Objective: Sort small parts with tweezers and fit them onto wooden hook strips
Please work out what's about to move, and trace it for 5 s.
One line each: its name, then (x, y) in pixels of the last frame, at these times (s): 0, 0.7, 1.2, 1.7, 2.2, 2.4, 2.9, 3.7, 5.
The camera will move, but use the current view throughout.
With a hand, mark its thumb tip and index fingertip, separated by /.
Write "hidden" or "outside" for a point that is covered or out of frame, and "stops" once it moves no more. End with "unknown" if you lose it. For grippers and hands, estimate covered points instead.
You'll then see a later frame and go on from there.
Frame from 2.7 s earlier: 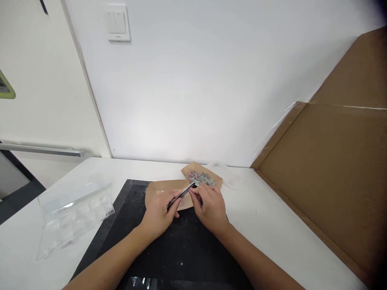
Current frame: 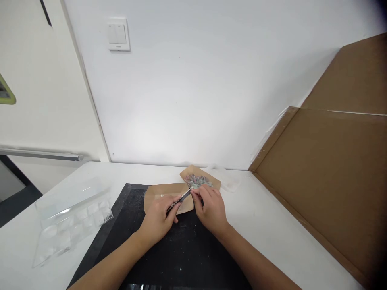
right hand: (193, 192)/(193, 197) (190, 195)/(190, 200) (192, 194)/(192, 199) (190, 195)/(191, 201) (190, 196)/(191, 200) (187, 198)/(189, 204) (188, 197)/(190, 202) stops

